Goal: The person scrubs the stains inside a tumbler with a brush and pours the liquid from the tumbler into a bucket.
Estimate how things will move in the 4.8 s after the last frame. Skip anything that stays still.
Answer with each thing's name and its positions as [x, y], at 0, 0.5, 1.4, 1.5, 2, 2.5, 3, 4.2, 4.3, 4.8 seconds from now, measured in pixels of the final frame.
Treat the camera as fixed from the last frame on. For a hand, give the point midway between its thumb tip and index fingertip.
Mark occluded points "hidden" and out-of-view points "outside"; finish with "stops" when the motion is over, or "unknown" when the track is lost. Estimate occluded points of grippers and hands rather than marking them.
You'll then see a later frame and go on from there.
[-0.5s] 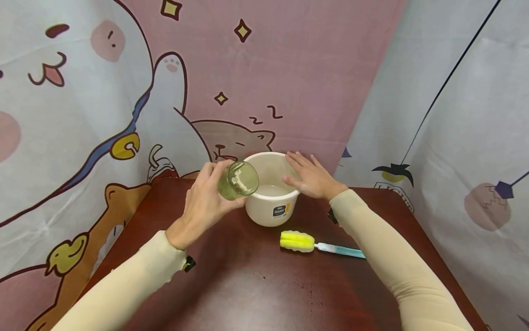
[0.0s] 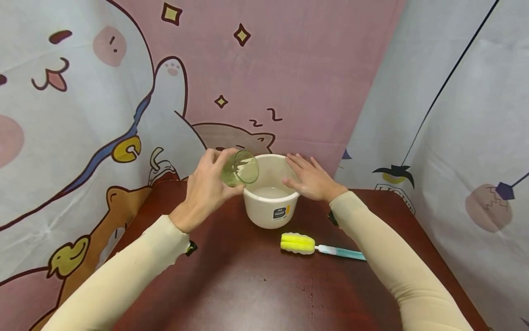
green glass tumbler: [239, 169] [242, 159] [242, 151] [242, 151] [243, 150] [245, 150] [244, 151] [242, 158] [242, 158] [241, 164]
left hand: [247, 169] [251, 159] [253, 152] [253, 152] [254, 151] [256, 150] [258, 152] [257, 158] [257, 157] [254, 162]

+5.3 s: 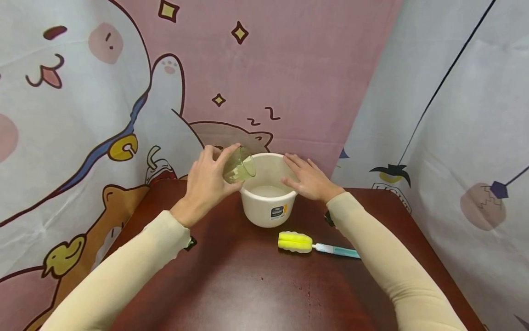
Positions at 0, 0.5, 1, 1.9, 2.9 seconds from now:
green glass tumbler: [236, 165] [234, 175] [230, 191] [225, 218] [231, 232]
left hand: [247, 165] [244, 175] [238, 191] [235, 216] [242, 227]

